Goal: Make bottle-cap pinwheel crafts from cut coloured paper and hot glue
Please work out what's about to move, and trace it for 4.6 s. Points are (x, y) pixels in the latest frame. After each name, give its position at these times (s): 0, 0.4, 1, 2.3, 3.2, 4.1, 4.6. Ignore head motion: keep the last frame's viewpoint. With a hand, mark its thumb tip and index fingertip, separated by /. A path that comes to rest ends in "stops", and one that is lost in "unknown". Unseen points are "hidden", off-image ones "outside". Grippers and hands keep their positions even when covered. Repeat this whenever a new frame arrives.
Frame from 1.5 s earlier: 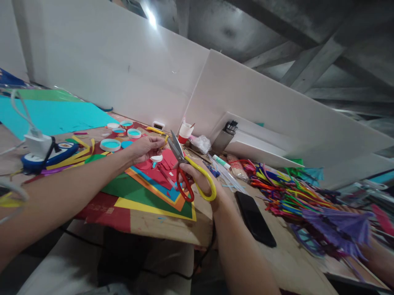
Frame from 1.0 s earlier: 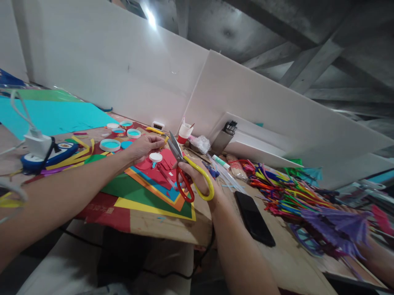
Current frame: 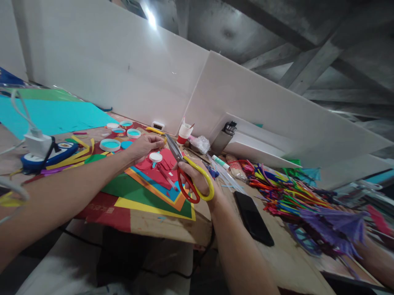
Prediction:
red and yellow handled scissors: (187, 165) (190, 162) (185, 166) (182, 174) stops
small yellow paper strip: (166, 139) (163, 137) (164, 140) (167, 147) (174, 157) stops
left hand: (167, 142)/(164, 146) (164, 139)/(162, 141) (166, 142)/(164, 145) (168, 147)/(165, 151) (173, 158)/(170, 163) stops
right hand: (179, 164)/(175, 171) (189, 162)/(189, 164) (186, 169)/(189, 167) (190, 151)/(188, 149) (178, 152)/(177, 157) (173, 157)/(171, 160) (173, 157)/(171, 160)

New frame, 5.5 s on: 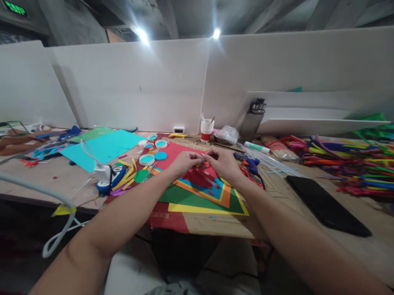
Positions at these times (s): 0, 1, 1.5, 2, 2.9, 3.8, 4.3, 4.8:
red and yellow handled scissors: (219, 170) (219, 170) (219, 170) (219, 170) hidden (224, 149) (217, 160) (217, 161)
small yellow paper strip: (204, 157) (202, 154) (200, 152) (201, 152) (208, 159) (193, 154) (190, 152) (190, 153)
left hand: (208, 158)/(205, 164) (204, 154)/(202, 160) (204, 154)/(202, 159) (204, 153)/(202, 159) (211, 158)/(209, 163) (200, 147)/(199, 152) (196, 146)/(196, 150) (196, 148)/(196, 152)

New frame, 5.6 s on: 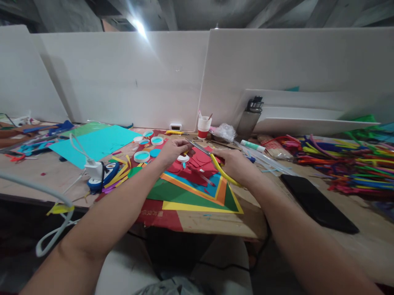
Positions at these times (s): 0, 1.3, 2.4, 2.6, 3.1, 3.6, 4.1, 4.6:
red and yellow handled scissors: (213, 159) (221, 147) (227, 147) (227, 147) (224, 147) (213, 155) (212, 160) (211, 160)
small yellow paper strip: (186, 151) (202, 156) (203, 147) (204, 147) (201, 146) (182, 138) stops
left hand: (194, 144)/(194, 149) (206, 154)/(201, 156) (206, 148)/(204, 150) (206, 148)/(204, 150) (202, 145)/(200, 148) (181, 137)/(179, 136) stops
right hand: (212, 162)/(205, 154) (207, 152)/(210, 142) (210, 146)/(217, 138) (211, 146)/(217, 139) (209, 146)/(213, 140) (205, 157)/(208, 159) (204, 163)/(213, 171) (202, 162)/(213, 171)

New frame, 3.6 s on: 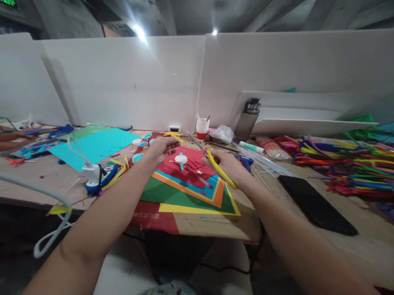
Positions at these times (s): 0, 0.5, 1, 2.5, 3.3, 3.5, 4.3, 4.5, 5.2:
right hand: (202, 159)/(205, 161) (201, 165)/(210, 173) (199, 164)/(210, 173) (200, 165)/(209, 173) (200, 166)/(205, 173) (200, 166)/(206, 173) (201, 168)/(204, 172) stops

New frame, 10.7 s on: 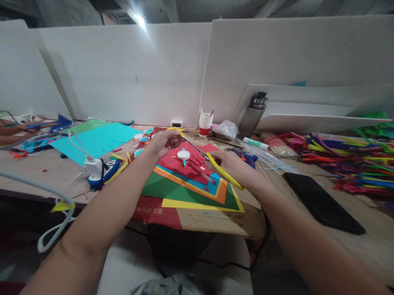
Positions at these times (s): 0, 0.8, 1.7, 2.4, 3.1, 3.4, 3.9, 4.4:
red and yellow handled scissors: (211, 159) (215, 149) (227, 145) (213, 156) (213, 156) (213, 157) (218, 153) (219, 168)
small yellow paper strip: (181, 134) (205, 166) (207, 158) (185, 146) (184, 147) (184, 147) (182, 146) (189, 147)
left hand: (179, 133)/(179, 132) (206, 163)/(205, 164) (213, 153)/(213, 157) (190, 144)/(192, 144) (189, 143)/(189, 145) (189, 144)/(191, 145) (188, 140)/(189, 143) (193, 141)/(191, 143)
right hand: (204, 166)/(205, 167) (203, 156)/(204, 143) (208, 146)/(215, 139) (205, 158)/(212, 165) (205, 159)/(212, 168) (205, 160)/(212, 167) (208, 155)/(211, 161) (222, 170)/(224, 167)

